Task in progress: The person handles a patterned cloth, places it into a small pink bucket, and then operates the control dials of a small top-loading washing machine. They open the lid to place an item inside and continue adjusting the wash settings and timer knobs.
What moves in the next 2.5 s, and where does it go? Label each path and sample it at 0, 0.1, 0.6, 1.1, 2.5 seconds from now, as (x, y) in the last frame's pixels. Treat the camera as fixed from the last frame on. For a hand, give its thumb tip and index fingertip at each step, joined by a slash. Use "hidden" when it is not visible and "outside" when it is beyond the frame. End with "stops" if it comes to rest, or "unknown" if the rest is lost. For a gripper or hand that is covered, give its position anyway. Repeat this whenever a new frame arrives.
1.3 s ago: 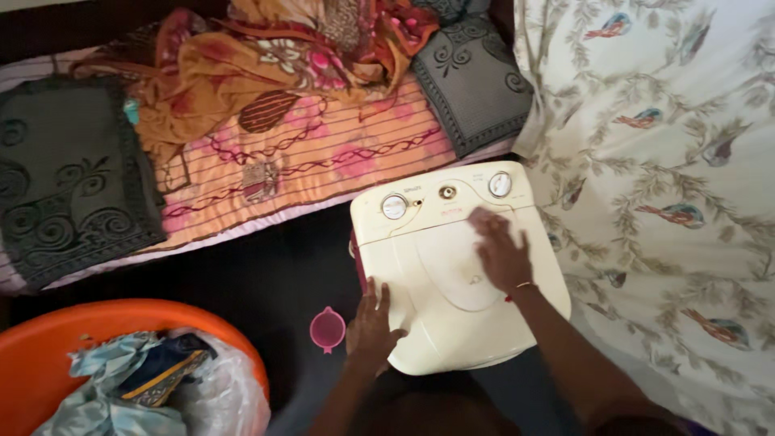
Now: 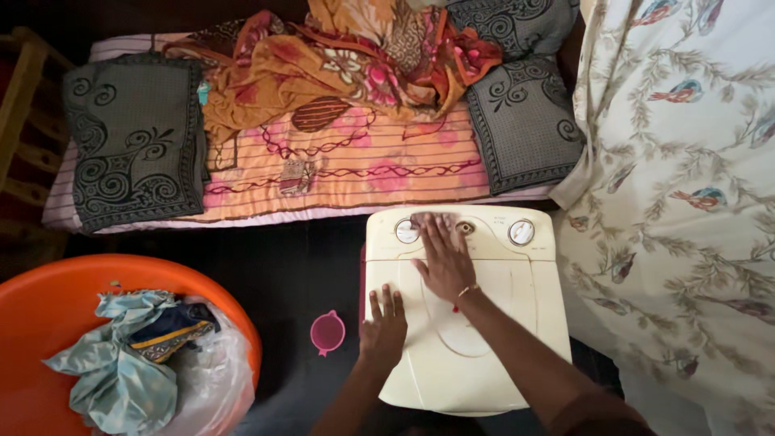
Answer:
small patterned cloth: (432, 222) (435, 225) (428, 243) (379, 239) (509, 201)
left hand: (391, 325)/(394, 292) (390, 327)/(394, 291) (389, 327)/(392, 289) (388, 347)/(393, 294) (391, 320)/(391, 290)
right hand: (414, 257)/(425, 222) (413, 266)/(423, 230) (404, 279)/(416, 245) (373, 280)/(380, 237) (491, 222)/(512, 195)

